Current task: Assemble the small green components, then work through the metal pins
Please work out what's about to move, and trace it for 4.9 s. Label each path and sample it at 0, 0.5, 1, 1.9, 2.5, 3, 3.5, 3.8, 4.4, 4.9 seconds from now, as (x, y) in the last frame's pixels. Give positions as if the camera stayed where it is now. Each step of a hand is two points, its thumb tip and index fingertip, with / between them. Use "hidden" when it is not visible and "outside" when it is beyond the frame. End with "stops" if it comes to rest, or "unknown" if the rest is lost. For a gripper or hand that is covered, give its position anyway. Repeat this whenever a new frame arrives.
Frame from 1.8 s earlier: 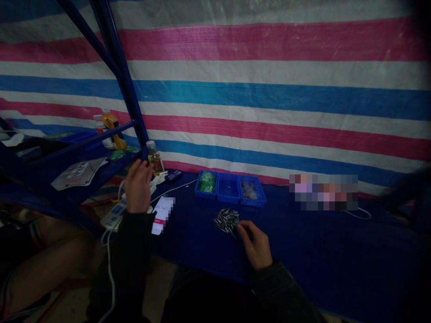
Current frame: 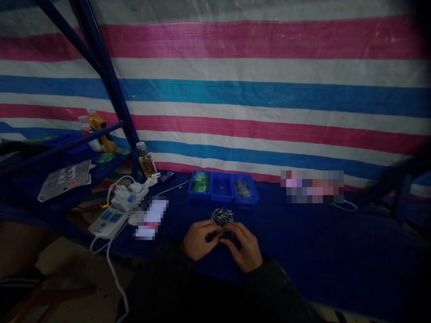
small metal pin: (222, 234) (222, 234) (223, 232) (223, 232) (222, 231) (224, 232) (223, 230) (225, 230) (229, 188) hidden
left hand: (221, 236)/(225, 235) (221, 236)/(227, 235) (220, 232)/(222, 234) (221, 232)/(220, 236) (221, 231)/(220, 236) (221, 234)/(223, 236) (221, 233)/(223, 235) (221, 232)/(221, 236) (207, 216)/(208, 220) (217, 232)/(218, 232)
right hand: (225, 237)/(222, 231) (226, 234)/(221, 233) (227, 233)/(223, 234) (228, 234)/(224, 233) (228, 233)/(223, 232) (228, 233)/(224, 237) (228, 233)/(223, 234) (230, 231)/(227, 236) (234, 193)/(232, 192) (231, 230)/(227, 229)

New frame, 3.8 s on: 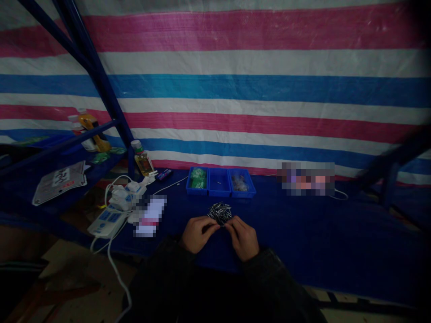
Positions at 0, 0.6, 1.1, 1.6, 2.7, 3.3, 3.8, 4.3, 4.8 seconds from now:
small metal pin: (223, 224) (225, 183) hidden hidden hidden hidden hidden hidden hidden
left hand: (219, 226)/(219, 230) (206, 212)/(207, 215) (215, 226)/(216, 226) (217, 226)/(219, 227) (218, 229)/(219, 232) (218, 227)/(219, 230) (218, 226)/(219, 229) (197, 212)/(197, 207) (198, 220)/(204, 216)
right hand: (228, 224)/(225, 230) (231, 188)/(229, 187) (229, 223)/(225, 223) (221, 229)/(219, 231) (223, 229)/(218, 230) (224, 227)/(220, 230) (226, 225)/(223, 230) stops

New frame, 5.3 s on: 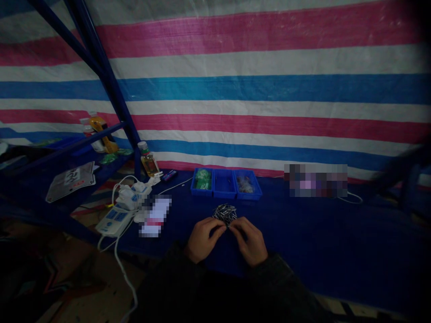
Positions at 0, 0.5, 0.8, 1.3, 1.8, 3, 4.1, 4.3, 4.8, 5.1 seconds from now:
small metal pin: (228, 226) (228, 226) (228, 226) (228, 226) (229, 225) (232, 185) hidden hidden hidden hidden
left hand: (225, 228)/(227, 231) (227, 228)/(228, 234) (226, 227)/(227, 233) (226, 227)/(227, 233) (223, 224)/(225, 231) (218, 219)/(220, 226) (221, 221)/(222, 229) (221, 221)/(223, 223) (224, 227)/(225, 233) (224, 227)/(226, 234)
right hand: (234, 227)/(230, 230) (233, 227)/(231, 228) (234, 226)/(230, 230) (234, 227)/(230, 229) (235, 225)/(232, 228) (237, 189)/(233, 187) (249, 218)/(244, 218) (250, 216)/(246, 217) (231, 230)/(224, 228) (231, 227)/(227, 231)

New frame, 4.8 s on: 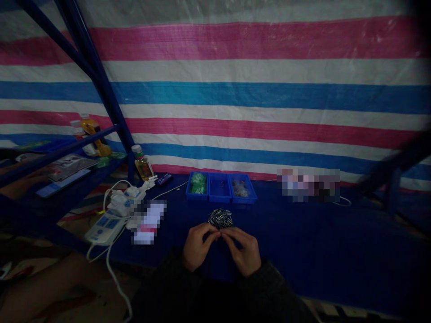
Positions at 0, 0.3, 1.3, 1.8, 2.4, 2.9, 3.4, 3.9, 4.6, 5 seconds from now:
small metal pin: (221, 233) (221, 234) (220, 232) (222, 232) (221, 231) (222, 232) (223, 230) (221, 233) (221, 230) (222, 182)
left hand: (220, 233)/(221, 239) (220, 233)/(221, 241) (218, 232)/(221, 238) (220, 232)/(221, 239) (219, 231)/(220, 238) (221, 234)/(223, 239) (218, 231)/(220, 239) (221, 233)/(222, 242) (217, 229)/(219, 237) (212, 225)/(215, 232)
right hand: (226, 236)/(220, 234) (227, 233)/(222, 237) (227, 233)/(222, 236) (228, 232)/(223, 235) (227, 233)/(223, 233) (226, 233)/(221, 235) (229, 231)/(225, 236) (226, 233)/(222, 237) (229, 231)/(224, 233) (229, 188)/(227, 186)

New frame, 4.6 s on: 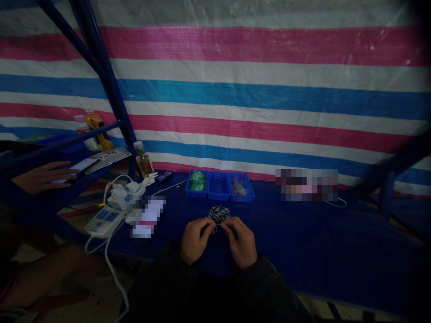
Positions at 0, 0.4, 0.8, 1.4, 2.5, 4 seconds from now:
small metal pin: (220, 225) (222, 179) hidden hidden hidden hidden
right hand: (227, 226)/(222, 228) (228, 184)/(226, 183) (233, 222)/(231, 224) (230, 228)/(229, 233) (223, 231)/(218, 230) (225, 231)/(220, 233)

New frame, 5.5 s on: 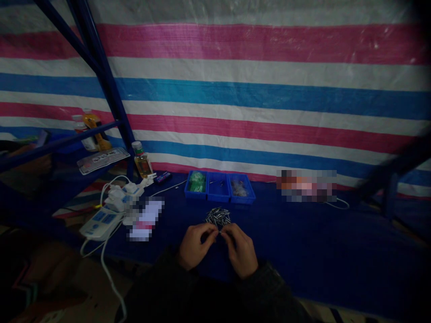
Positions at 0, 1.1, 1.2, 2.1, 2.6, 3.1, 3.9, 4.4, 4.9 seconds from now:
small metal pin: (220, 231) (220, 229) (220, 231) (221, 233) (223, 182) hidden hidden hidden hidden
left hand: (218, 232)/(220, 237) (216, 231)/(218, 235) (217, 233)/(219, 237) (218, 233)/(219, 238) (210, 223)/(211, 229) (211, 223)/(212, 229) (216, 229)/(220, 225) (221, 236)/(221, 237) (218, 232)/(220, 231)
right hand: (226, 233)/(222, 236) (228, 231)/(224, 234) (227, 232)/(222, 235) (227, 230)/(225, 237) (230, 186)/(227, 185) (233, 227)/(232, 227) (224, 232)/(222, 235) (227, 233)/(221, 232) (224, 232)/(219, 233)

